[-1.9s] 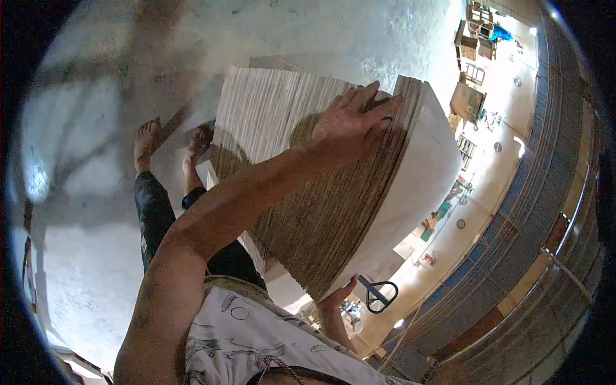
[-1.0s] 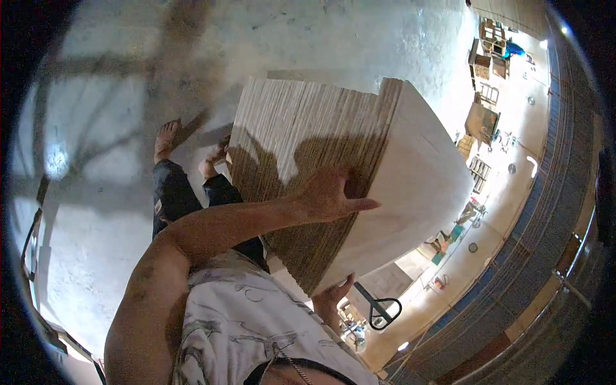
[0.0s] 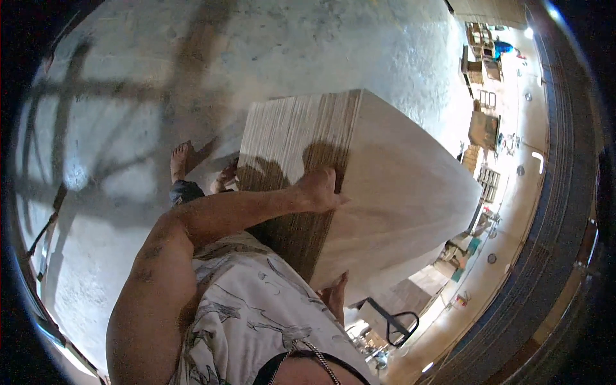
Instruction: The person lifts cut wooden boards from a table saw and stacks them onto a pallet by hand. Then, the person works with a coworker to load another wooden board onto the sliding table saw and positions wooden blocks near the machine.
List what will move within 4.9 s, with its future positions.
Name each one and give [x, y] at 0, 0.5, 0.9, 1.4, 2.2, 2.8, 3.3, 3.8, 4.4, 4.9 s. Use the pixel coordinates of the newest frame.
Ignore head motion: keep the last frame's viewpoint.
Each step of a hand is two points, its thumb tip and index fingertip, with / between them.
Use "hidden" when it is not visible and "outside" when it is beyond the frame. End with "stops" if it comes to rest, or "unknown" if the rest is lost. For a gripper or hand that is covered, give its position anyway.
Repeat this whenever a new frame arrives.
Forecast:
bundle of long pale wooden boards: [409, 193] [406, 193] [400, 188] [402, 187] [413, 195] [380, 187] [385, 178] [388, 170] outside hidden
left hand: [344, 197]/[323, 190] [337, 203]/[312, 185] [317, 208]/[293, 203] [316, 196]/[288, 189] [322, 204]/[330, 203] [221, 140]/[236, 135] [211, 128]/[233, 126] [217, 137]/[228, 137] [57, 69]/[82, 67] unknown
right hand: [354, 288]/[342, 273] [341, 278]/[328, 267] [323, 277]/[311, 271] [324, 263]/[313, 246] [337, 270]/[326, 249] [254, 242]/[249, 225] [263, 234]/[260, 217] [294, 216]/[293, 201] [83, 121]/[117, 96] unknown

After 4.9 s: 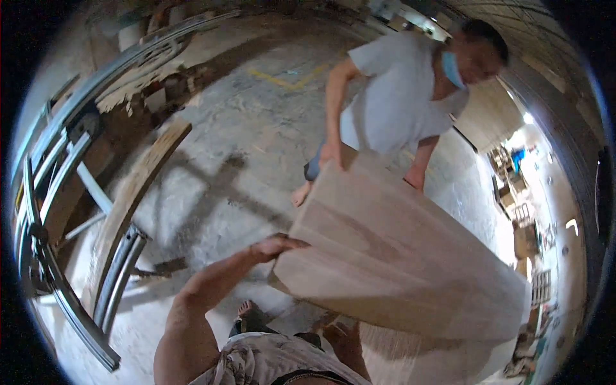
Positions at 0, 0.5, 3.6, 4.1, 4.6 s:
bundle of long pale wooden boards: [419, 265] [419, 213] [400, 326] [412, 289] [332, 289]
left hand: [301, 248]/[308, 249] [260, 178]/[268, 172] [302, 366]/[310, 367] [294, 325]/[293, 310] [216, 304]/[218, 284]
right hand: [336, 335]/[333, 325] [433, 283]/[417, 290] [435, 377]/[438, 375] [459, 294]/[451, 283] [411, 321]/[396, 312]

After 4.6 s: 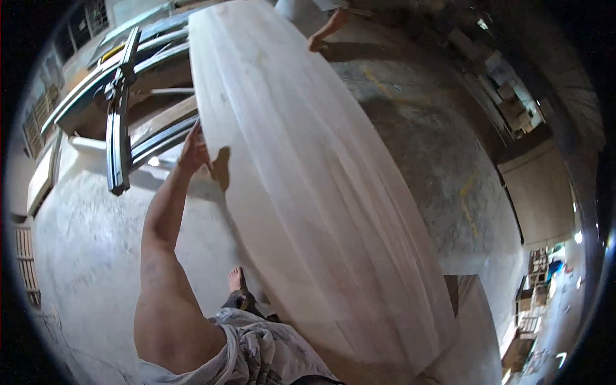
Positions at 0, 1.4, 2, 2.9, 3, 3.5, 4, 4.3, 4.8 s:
bundle of long pale wooden boards: [308, 183] [154, 98] [151, 72] [227, 46] [218, 52] [196, 27] [188, 24] [188, 27] [183, 33]
left hand: [206, 129]/[221, 132] [108, 208]/[112, 212] [128, 161]/[114, 161] [173, 189]/[182, 192] [171, 188]/[178, 191] [165, 119]/[172, 128] [158, 91]/[165, 98] [157, 80]/[163, 83] [172, 70]/[177, 74]
right hand: [375, 305]/[365, 288] [261, 269]/[266, 260] [218, 199]/[213, 197] [316, 136]/[308, 133] [298, 135]/[305, 143] [283, 73]/[286, 84] [252, 59]/[256, 71] [248, 49]/[251, 59] [233, 42]/[236, 50]

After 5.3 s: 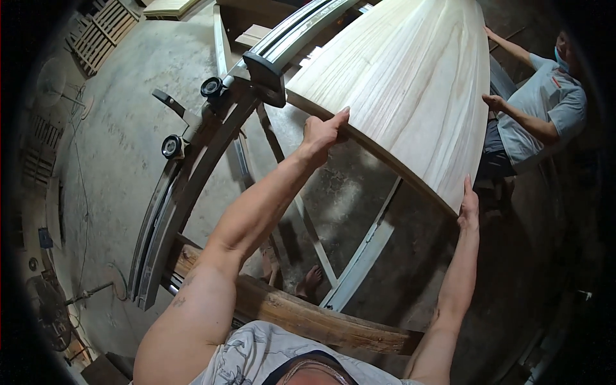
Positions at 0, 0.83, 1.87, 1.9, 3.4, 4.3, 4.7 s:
bundle of long pale wooden boards: [419, 67] [414, 38] [415, 24] stops
sliding saw carriage with metal fence: [289, 202] [289, 202] [290, 215] [294, 215] [294, 194] [368, 182] [368, 182]
left hand: [346, 110]/[345, 123] [109, 228]/[111, 233] [127, 232]/[136, 235] [128, 231]/[136, 235] [141, 246]/[153, 251] [127, 283]/[134, 289] [102, 247]/[107, 250]
right hand: [467, 175]/[452, 179] [437, 165]/[430, 171] [365, 315]/[367, 317] [365, 316]/[367, 319] [361, 332]/[362, 335] [112, 290]/[115, 285] [102, 249]/[108, 240]

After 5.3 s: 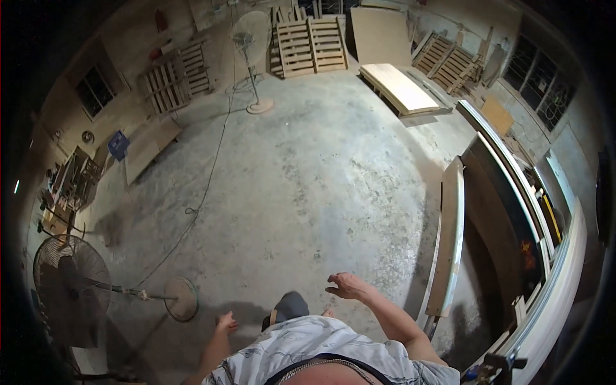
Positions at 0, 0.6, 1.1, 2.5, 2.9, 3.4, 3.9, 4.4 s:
left hand: [233, 310]/[233, 316] [308, 157]/[306, 162] [345, 136]/[340, 139] [413, 76]/[413, 77] [451, 86]/[448, 86] [477, 102]/[474, 101] [491, 106]/[489, 106] [518, 138]/[516, 137]
right hand: [328, 290]/[332, 281] [378, 177]/[382, 180] [412, 130]/[415, 134] [457, 80]/[458, 84] [469, 91]/[470, 96] [483, 101]/[483, 106] [506, 120]/[506, 125] [520, 145]/[518, 148]

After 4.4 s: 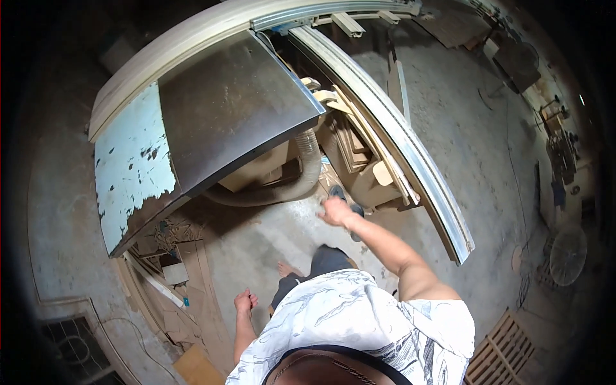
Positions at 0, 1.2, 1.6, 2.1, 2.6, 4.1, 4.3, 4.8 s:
flat rectangular wooden block: hidden [353, 143] [310, 170] [205, 330] [163, 341] [78, 178] [84, 165] [100, 140]
left hand: [248, 290]/[250, 294] [246, 272]/[249, 276] [249, 293]/[253, 297] [202, 341]/[211, 339] [162, 346]/[164, 342] [74, 182]/[78, 185] [79, 165]/[84, 167] [94, 141]/[98, 144]
right hand: [319, 218]/[325, 210] [346, 145]/[361, 151] [304, 182]/[320, 184] [212, 332]/[221, 323] [132, 296]/[124, 283] [109, 196]/[109, 186] stops

